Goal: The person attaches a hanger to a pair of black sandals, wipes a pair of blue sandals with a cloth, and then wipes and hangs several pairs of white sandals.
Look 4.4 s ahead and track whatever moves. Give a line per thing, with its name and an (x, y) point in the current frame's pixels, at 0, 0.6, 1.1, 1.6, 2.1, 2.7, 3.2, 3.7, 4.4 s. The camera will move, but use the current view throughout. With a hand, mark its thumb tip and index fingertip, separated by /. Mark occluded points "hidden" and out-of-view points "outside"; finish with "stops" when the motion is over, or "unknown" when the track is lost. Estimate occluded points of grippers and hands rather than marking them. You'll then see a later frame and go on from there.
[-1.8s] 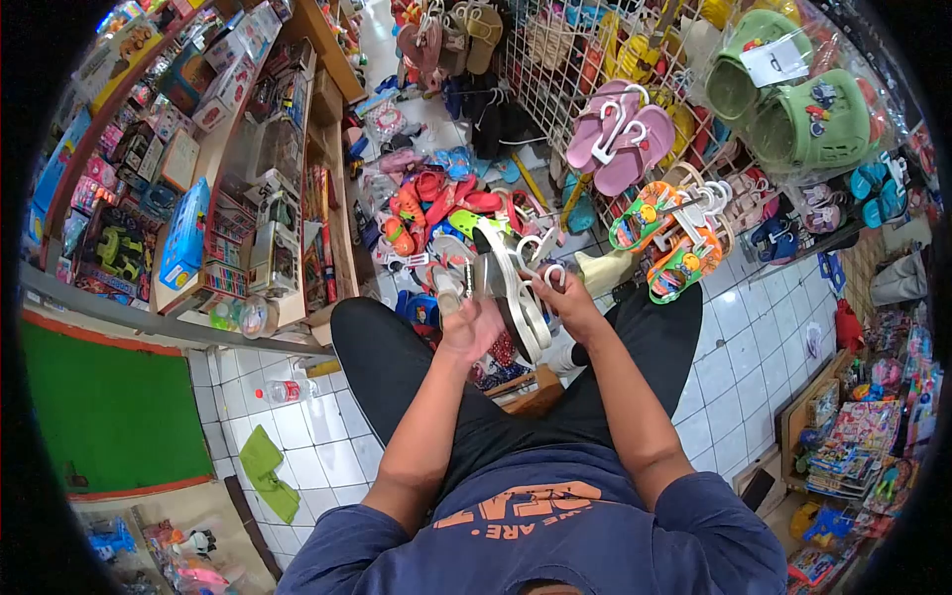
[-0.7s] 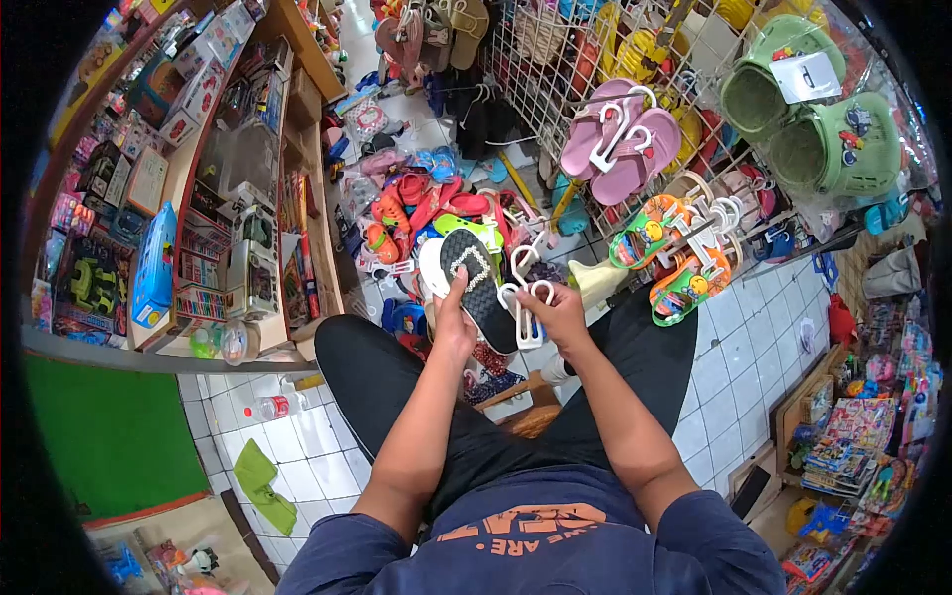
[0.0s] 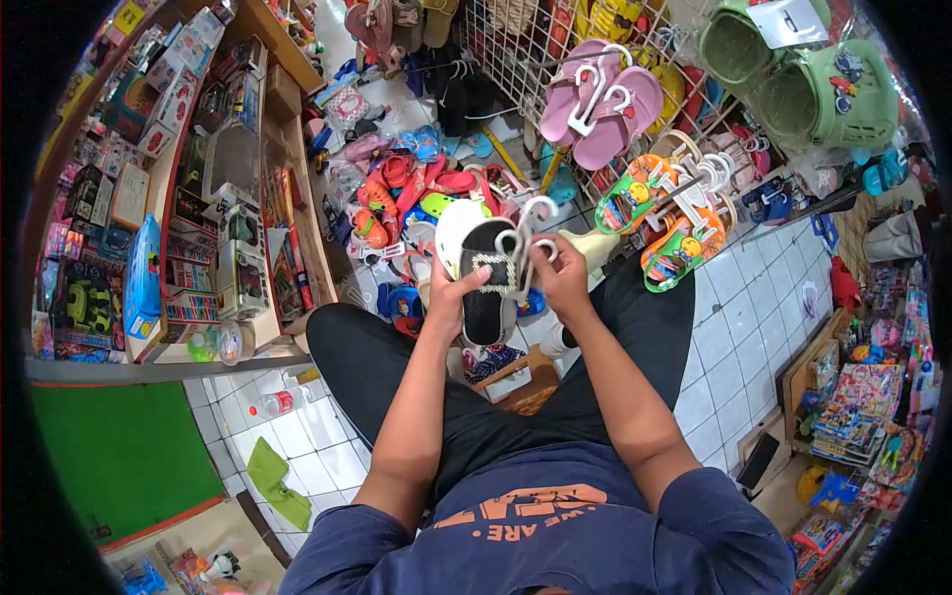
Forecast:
black sandal with jeweled buckle: (488, 280) (488, 287) (503, 296) (504, 303) (504, 304) (474, 295) (462, 334) (460, 304) (462, 314)
black sandal with jeweled buckle: (455, 231) (462, 234) (473, 251) (470, 261) (476, 265) (505, 296) (503, 297) (518, 258) (512, 261)
white plastic sandal hanger: (524, 248) (520, 256) (525, 248) (515, 249) (513, 252) (480, 271) (426, 306) (460, 269) (478, 270)
left hand: (486, 271)/(468, 238) (489, 280)/(473, 241) (480, 259)/(474, 243) (501, 282)/(470, 247) (503, 281)/(493, 254) (473, 281)/(467, 263) (408, 298)/(424, 277) (450, 271)/(449, 254) (466, 266)/(466, 261)
right hand: (528, 252)/(528, 245) (527, 249)/(528, 250) (527, 250)/(533, 251) (519, 259)/(526, 257) (518, 261)/(525, 260) (499, 279)/(505, 268) (527, 247)/(492, 286) (526, 247)/(518, 249) (518, 251)/(514, 256)

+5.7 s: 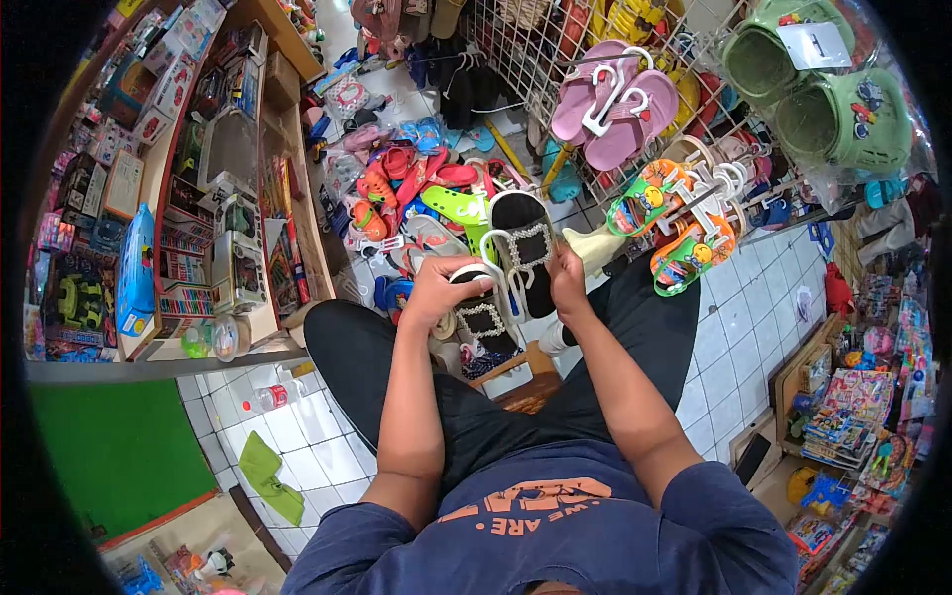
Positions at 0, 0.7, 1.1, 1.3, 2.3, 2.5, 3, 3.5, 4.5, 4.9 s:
black sandal with jeweled buckle: (482, 314) (479, 296) (485, 304) (487, 305) (476, 318) (478, 314) (480, 306) (474, 296) (458, 279) (489, 298)
black sandal with jeweled buckle: (527, 253) (526, 252) (523, 257) (522, 260) (515, 316) hidden hidden hidden hidden hidden
white plastic sandal hanger: (498, 275) (493, 259) (498, 269) (492, 265) (489, 278) (488, 269) (484, 260) (486, 263) (484, 262) (486, 253)
left hand: (489, 284)/(488, 269) (483, 264)/(478, 251) (492, 279)/(488, 252) (487, 273)/(483, 251) (474, 277)/(478, 258) (473, 269)/(477, 250) (467, 257)/(476, 246) (445, 245)/(458, 245) (410, 236)/(430, 229) (462, 244)/(479, 243)
right hand: (548, 246)/(537, 249) (546, 245)/(536, 254) (540, 251)/(534, 251) (534, 253)/(530, 254) (522, 285)/(522, 284) (524, 259)/(524, 261) (505, 280)/(509, 280) (501, 292)/(499, 286) (498, 286)/(502, 260) (503, 285)/(502, 250)

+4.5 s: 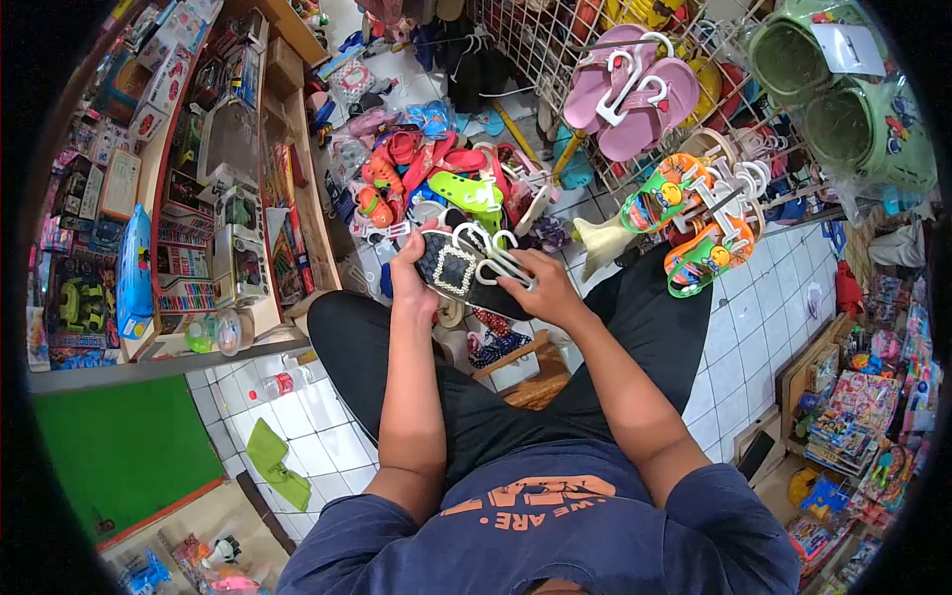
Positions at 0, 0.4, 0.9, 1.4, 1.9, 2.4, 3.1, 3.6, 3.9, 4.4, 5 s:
black sandal with jeweled buckle: (464, 274) (496, 293) (497, 290) (484, 318) (472, 318) (465, 322) (469, 322) (488, 309) (478, 296) (483, 307) (501, 275)
black sandal with jeweled buckle: hidden hidden hidden (514, 267) (485, 282) (521, 261) (526, 260) (529, 256) (527, 264) (527, 280) (538, 280)
white plastic sandal hanger: (491, 256) (493, 246) (494, 242) (478, 272) (413, 266) (482, 278) (491, 271) (500, 260) (476, 244) (511, 265) (526, 260)
left hand: (414, 229)/(435, 220) (469, 237)/(486, 235) (492, 249)/(488, 235) (468, 275)/(477, 257) (394, 264)/(410, 238) (470, 277)/(470, 263) (484, 272)/(480, 266) (487, 256)/(484, 252) (458, 240)/(458, 233) (498, 271)/(492, 255) (525, 268)/(505, 220)
right hand: (505, 281)/(510, 255) (511, 280)/(510, 243) (510, 282)/(512, 240) (523, 248)/(528, 247) (504, 291)/(494, 280) (532, 244)/(529, 243) (537, 237)/(533, 242) (541, 235)/(541, 242) (535, 254)/(531, 240) (527, 269)/(532, 236) (543, 245)/(543, 241)

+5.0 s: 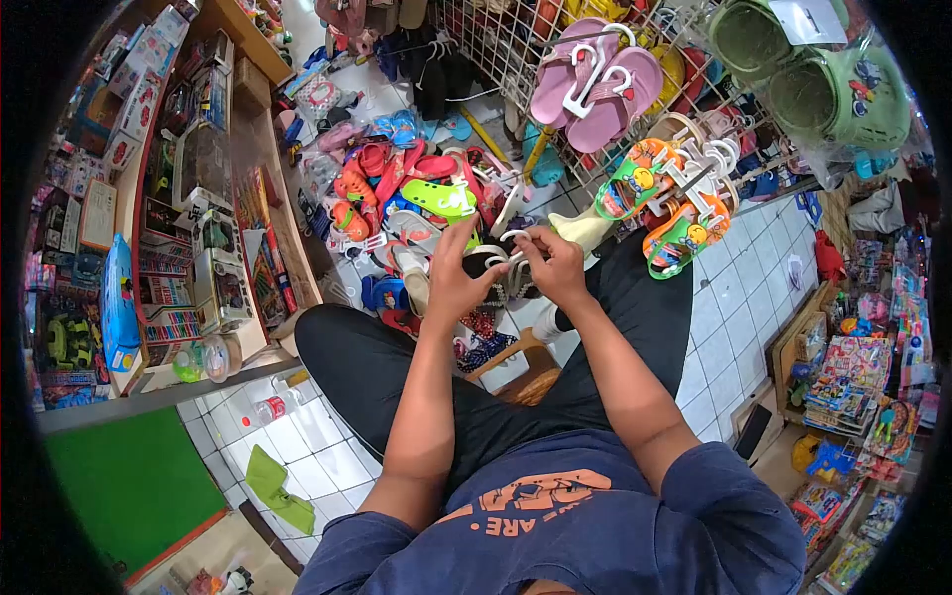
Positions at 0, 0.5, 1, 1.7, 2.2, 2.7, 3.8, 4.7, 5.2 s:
black sandal with jeweled buckle: (482, 275) (488, 266) (490, 263) (485, 276) (473, 253) (480, 210) (510, 294) (494, 294) (397, 176)
black sandal with jeweled buckle: (519, 277) (520, 279) (519, 275) (506, 286) (500, 271) (503, 227) (531, 302) (516, 295) (431, 190)
white plastic sandal hanger: (506, 257) (510, 251) (505, 251) (492, 252) (480, 241) (492, 194) (506, 262) (483, 252) (403, 162)
left hand: (505, 266)/(481, 220) (516, 280)/(480, 213) (511, 288)/(482, 215) (498, 282)/(497, 255) (483, 267)/(460, 237) (502, 261)/(475, 231) (519, 287)/(515, 267) (483, 258)/(482, 249) (424, 189)/(403, 156)
right hand: (521, 241)/(521, 237) (522, 236)/(522, 234) (517, 242)/(517, 237) (501, 260)/(506, 255) (491, 251)/(497, 250) (497, 203)/(507, 203) (512, 271)/(517, 266) (494, 258)/(496, 251) (418, 154)/(424, 153)

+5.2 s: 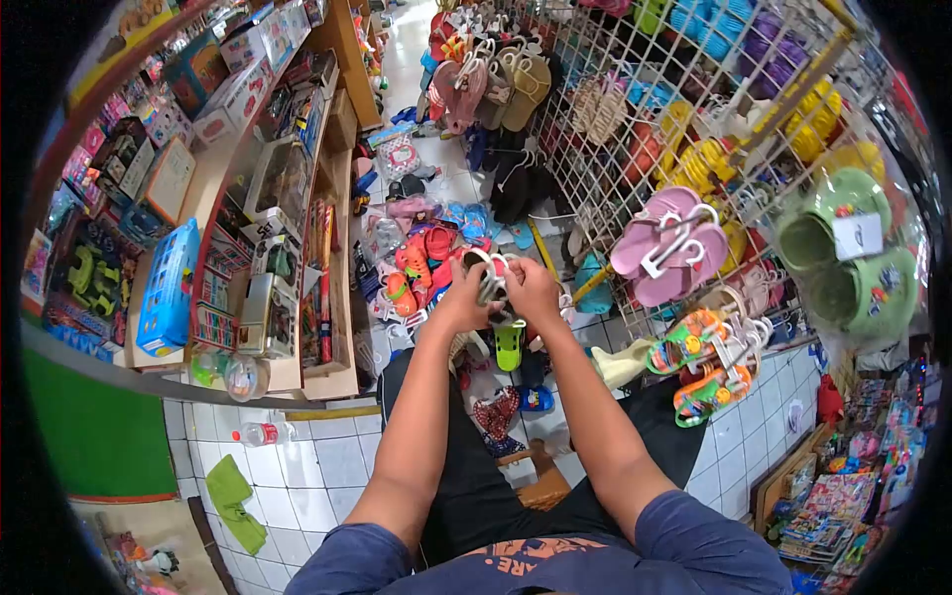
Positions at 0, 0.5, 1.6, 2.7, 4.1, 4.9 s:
black sandal with jeweled buckle: (479, 283) (477, 194) (490, 175) stops
black sandal with jeweled buckle: (501, 302) (488, 211) (501, 184) stops
white plastic sandal hanger: (489, 272) (492, 183) (505, 160) stops
blue sandals in plastic bag: (469, 220) (469, 220) (469, 220) (469, 220) (466, 222) (466, 268)
left hand: (500, 303)/(489, 265) (502, 311)/(486, 284) (516, 327)/(505, 302) (496, 329)/(484, 306) (491, 318)/(479, 299) (471, 278)/(464, 252)
right hand: (506, 270)/(509, 270) (493, 172)/(499, 174) (507, 147)/(512, 145) (473, 269)/(477, 252) (459, 251)/(466, 236) (472, 279)/(466, 261)

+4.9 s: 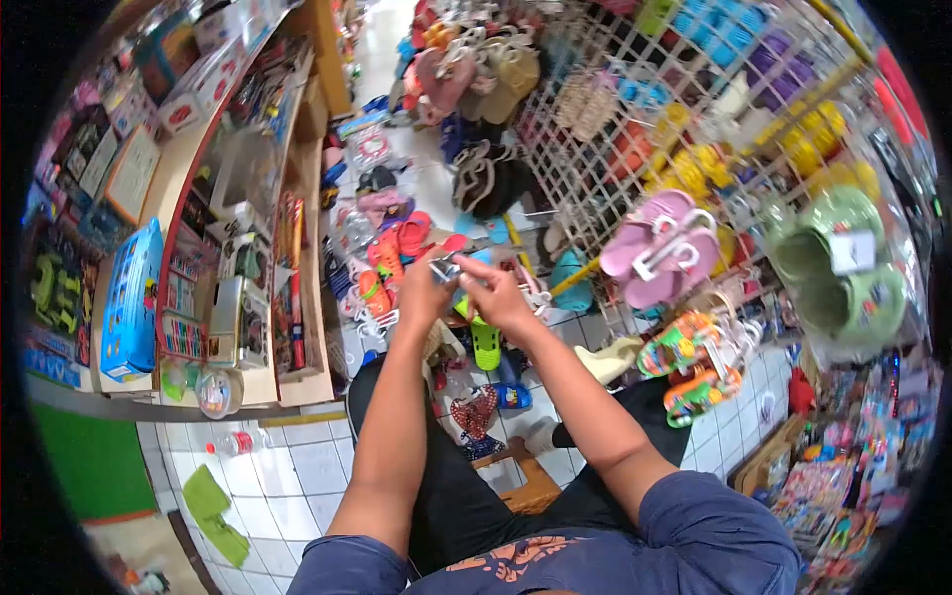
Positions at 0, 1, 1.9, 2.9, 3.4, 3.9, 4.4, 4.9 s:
blue sandals in plastic bag: (449, 268) (547, 396) (520, 382) (507, 362) (451, 361) (476, 334) (500, 351) (505, 367)
pale yellow cloth: (608, 358) (608, 358) (608, 358) (620, 379) (555, 416) (562, 398) (549, 368) (566, 339)
left hand: (457, 279)/(449, 251) (497, 370)/(514, 369) (515, 378)/(517, 373) (502, 365)/(503, 356) (471, 366)/(464, 359) (491, 378)/(512, 364) (533, 390)/(502, 365) (514, 390)/(499, 357)
right hand: (461, 281)/(453, 262) (599, 384)/(570, 377) (571, 372)/(546, 376) (632, 384)/(632, 373) (611, 395)/(586, 396) (645, 360)/(604, 361) (521, 416)/(560, 356) (585, 381)/(597, 337)

